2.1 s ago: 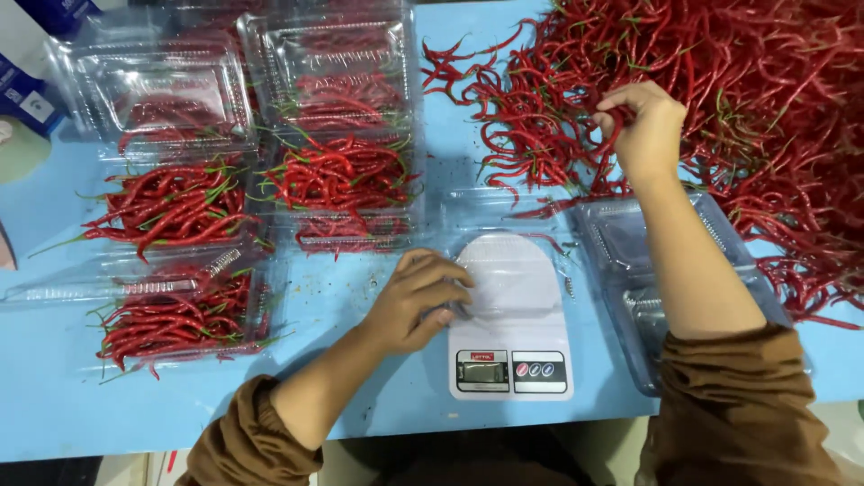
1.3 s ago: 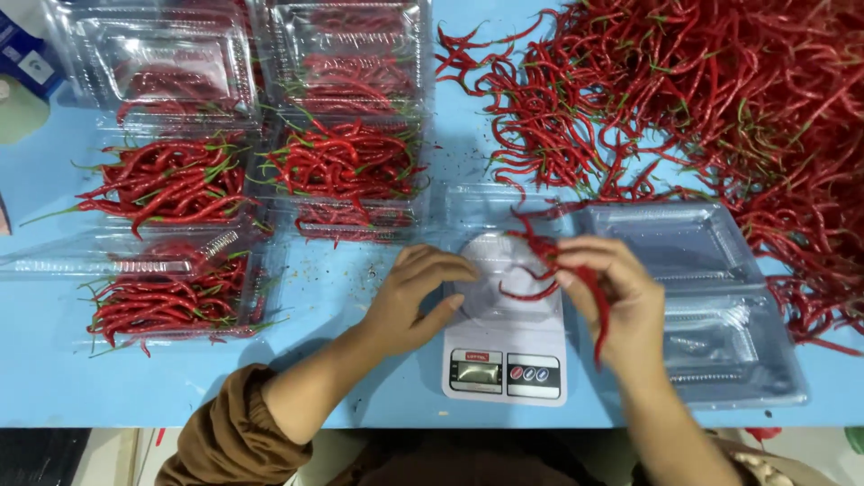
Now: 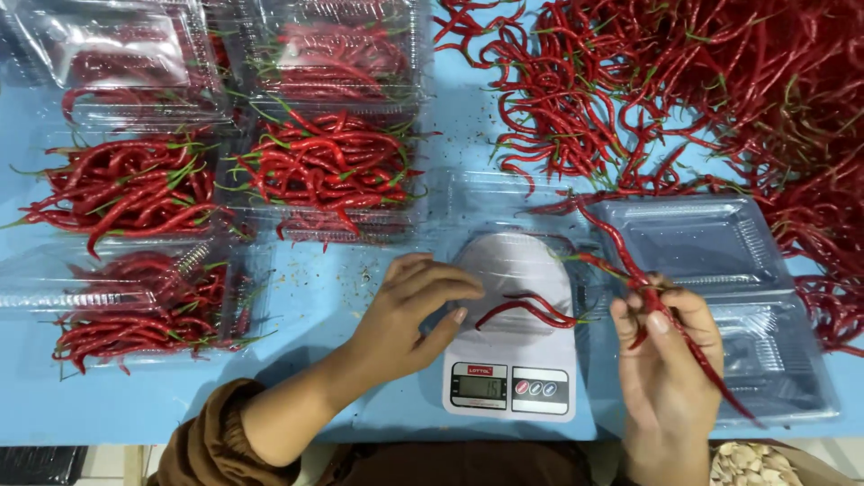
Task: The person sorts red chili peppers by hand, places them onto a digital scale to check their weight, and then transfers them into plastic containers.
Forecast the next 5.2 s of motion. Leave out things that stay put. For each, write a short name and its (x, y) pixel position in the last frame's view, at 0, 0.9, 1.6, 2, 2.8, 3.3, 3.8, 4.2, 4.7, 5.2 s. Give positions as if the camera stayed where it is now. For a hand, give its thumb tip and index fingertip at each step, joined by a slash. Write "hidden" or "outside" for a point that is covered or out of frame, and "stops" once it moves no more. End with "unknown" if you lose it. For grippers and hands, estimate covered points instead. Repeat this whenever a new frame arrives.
bunch of red chili peppers: (651, 297) (585, 280) (647, 261) (730, 239) (679, 288) (674, 281) (630, 259) (651, 251) (572, 262) (565, 250)
left hand: (463, 310)/(479, 297) (524, 300)/(533, 274) (502, 271)/(496, 267) (504, 265)/(483, 264) (508, 294)/(493, 282) (505, 292)/(511, 297) (491, 267)/(513, 254) (527, 315)/(544, 285) (495, 348)/(509, 343) (532, 367)/(536, 322)
right hand: (652, 322)/(664, 301) (579, 292)/(578, 274) (648, 266)/(647, 258) (728, 254)/(733, 237) (652, 305)/(654, 292) (653, 296)/(668, 296) (606, 261)/(610, 264) (632, 256)/(625, 244) (569, 266)/(557, 258) (567, 257)/(543, 245)

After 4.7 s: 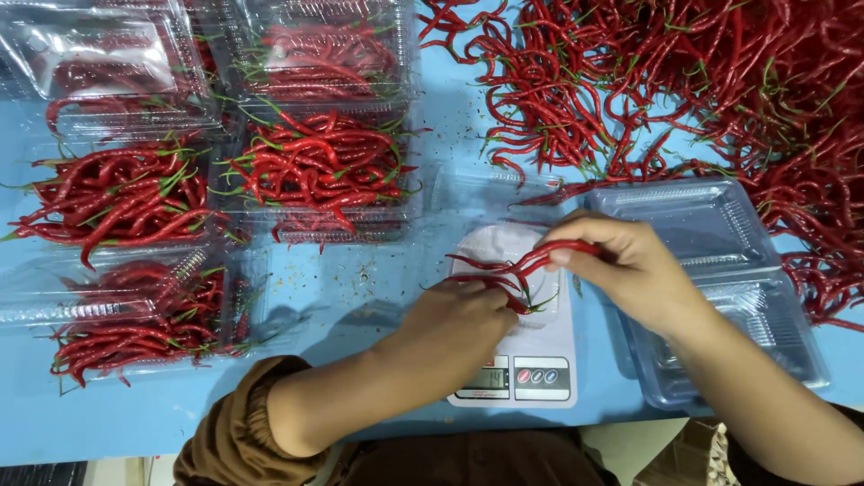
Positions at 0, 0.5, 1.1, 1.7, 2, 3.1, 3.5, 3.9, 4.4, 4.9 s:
bunch of red chili peppers: (556, 251) (549, 240) (518, 277) (515, 285) stops
bunch of red chili peppers: hidden hidden hidden hidden (553, 52) (612, 36) outside (658, 128) (596, 247) (570, 265)
left hand: (485, 339)/(499, 334) (522, 356)/(524, 312) (479, 279)/(487, 267) (493, 270)/(497, 252) (491, 265)/(494, 247) (494, 256)/(510, 239) (494, 253)/(508, 235) (498, 238)/(504, 189) (515, 266)/(517, 199) (511, 266)/(506, 263)
right hand: (553, 255)/(541, 248) (550, 247)/(527, 236) (541, 269)/(518, 250) (547, 149)/(549, 93) (502, 114)/(508, 60) (605, 43)/(617, 12) outside (657, 120)/(642, 103) (590, 246)/(567, 230) (560, 268)/(519, 251)

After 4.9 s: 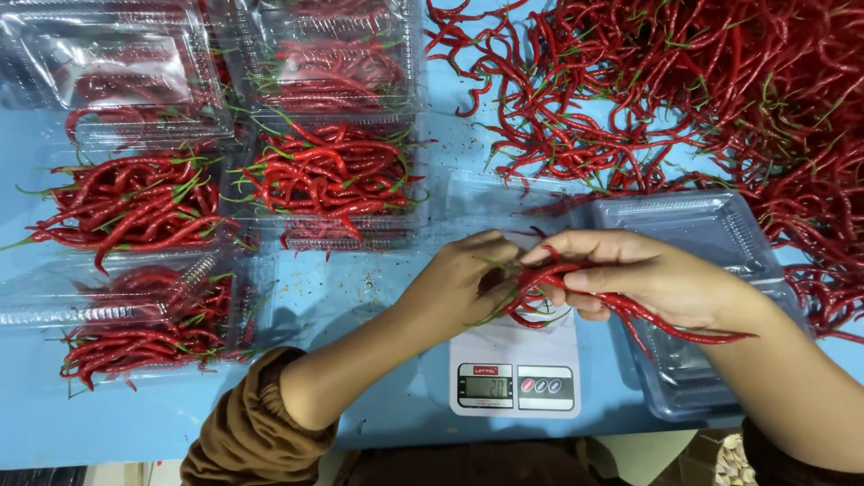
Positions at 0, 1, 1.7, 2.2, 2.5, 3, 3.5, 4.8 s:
bunch of red chili peppers: (574, 279) (613, 256) (592, 262) (561, 269) (568, 261) (570, 264) (604, 252) (622, 252)
left hand: (515, 280)/(510, 277) (506, 275)/(514, 242) (487, 256)/(502, 214) (501, 257)/(518, 227) (500, 252)/(501, 216) (481, 230)/(486, 216) (520, 296)/(520, 293) (522, 314)/(526, 313)
right hand: (564, 282)/(523, 265) (609, 256)/(561, 225) (567, 255)/(536, 257) (529, 294)/(524, 282) (546, 286)/(540, 273) (542, 285)/(541, 281) (561, 240)/(554, 233) (590, 244)/(584, 230)

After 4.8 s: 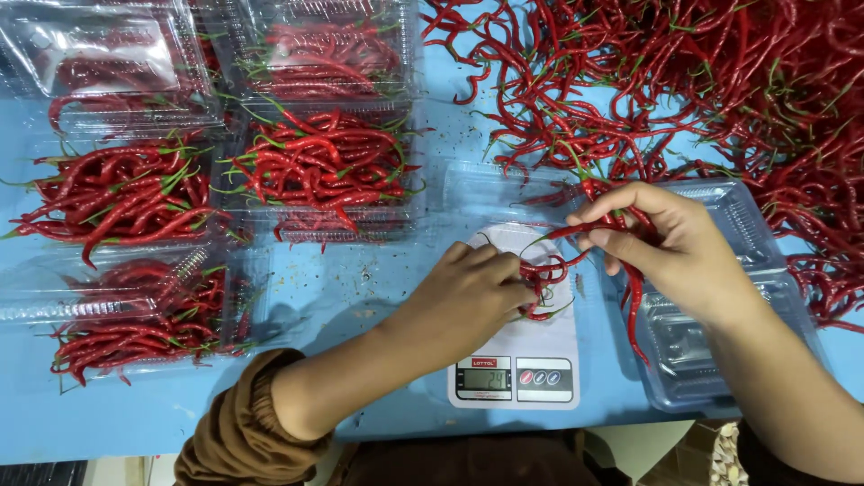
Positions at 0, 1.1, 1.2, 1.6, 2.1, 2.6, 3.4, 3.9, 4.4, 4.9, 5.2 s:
bunch of red chili peppers: (624, 243) (584, 258) (578, 265) (614, 249) (640, 233) (571, 241) (721, 194) (717, 205) (628, 245) (596, 245) (583, 240)
left hand: (521, 307)/(525, 306) (521, 284)/(504, 251) (516, 282)/(500, 260) (490, 256)/(483, 254) (507, 256)/(499, 256) (533, 303)/(531, 269) (502, 268)/(515, 244) (487, 267)/(501, 253) (509, 287)/(510, 282) (513, 289)/(511, 279) (502, 270)/(499, 266)
right hand: (591, 235)/(585, 221) (568, 238)/(561, 229) (566, 251)/(561, 241) (603, 228)/(580, 214) (643, 233)/(614, 182) (559, 261)/(583, 254) (716, 189)/(719, 182) (712, 205)/(719, 193) (614, 240)/(600, 229) (593, 236)/(579, 228) (566, 241)/(575, 232)

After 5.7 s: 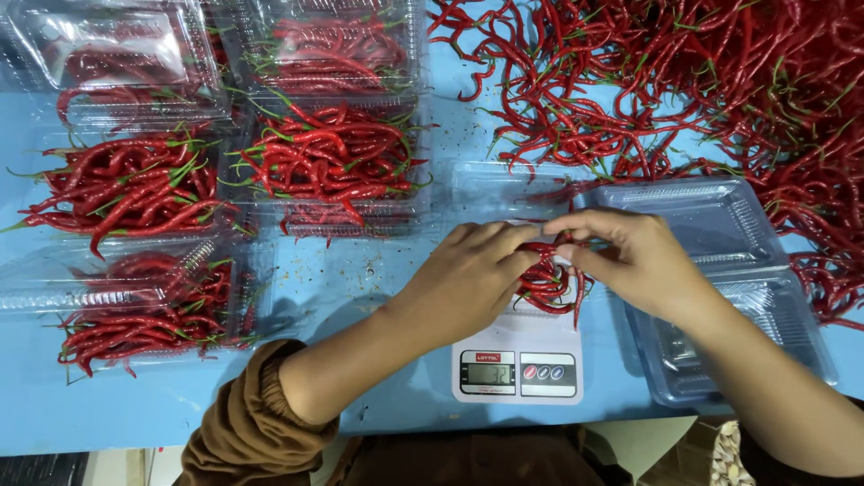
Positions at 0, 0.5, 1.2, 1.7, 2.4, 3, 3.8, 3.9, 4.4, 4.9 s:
bunch of red chili peppers: (574, 257) (637, 225) (590, 239) (528, 270) (556, 273) stops
bunch of red chili peppers: hidden hidden hidden hidden (562, 129) (584, 99) (713, 143) (705, 160) (654, 194) (728, 180)
left hand: (515, 280)/(532, 260) (518, 278)/(530, 259) (507, 279)/(518, 268) (494, 265)/(503, 250) (506, 263)/(505, 255) (505, 258)/(506, 251) (526, 260)/(535, 230) (544, 276)/(551, 234) (550, 294)/(547, 285) (540, 278)/(536, 272)
right hand: (564, 249)/(550, 224) (651, 194)/(638, 178) (585, 246)/(586, 188) (546, 271)/(525, 252) (568, 164)/(571, 122) (594, 109)/(593, 75) (725, 90)/(684, 84) (713, 121)/(668, 114) (681, 146)/(637, 131) (742, 134)/(717, 126)

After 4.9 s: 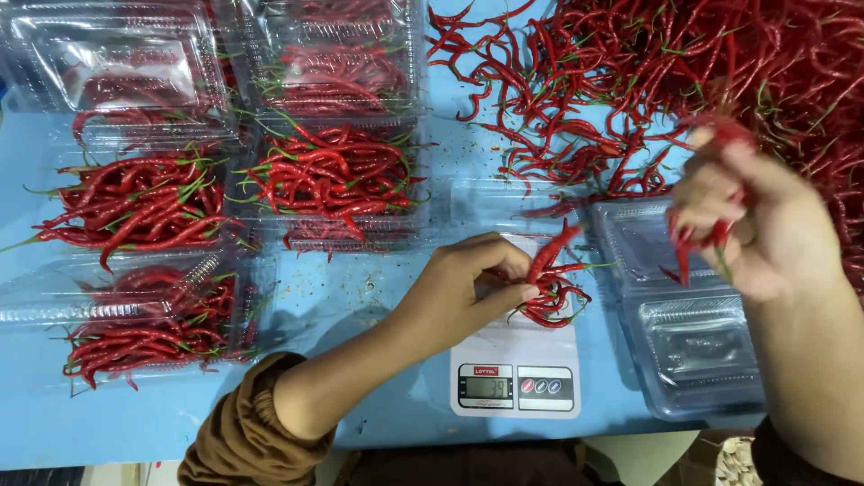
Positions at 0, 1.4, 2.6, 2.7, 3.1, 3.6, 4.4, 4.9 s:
bunch of red chili peppers: (713, 196) (585, 306) (561, 247) (553, 251) (539, 257) (539, 259) (602, 226) (554, 265)
left hand: (535, 290)/(531, 284) (500, 302)/(513, 296) (530, 298)/(514, 260) (528, 299)/(506, 278) (540, 314)/(521, 284) (521, 303)/(511, 257) (496, 308)/(504, 283) (486, 311)/(485, 296)
right hand: (725, 152)/(701, 146) (576, 332)/(589, 327) (544, 247)/(552, 255) (535, 248)/(547, 261) (523, 264)/(519, 272) (522, 257)/(506, 254) (586, 232)/(566, 228) (550, 283)/(516, 254)

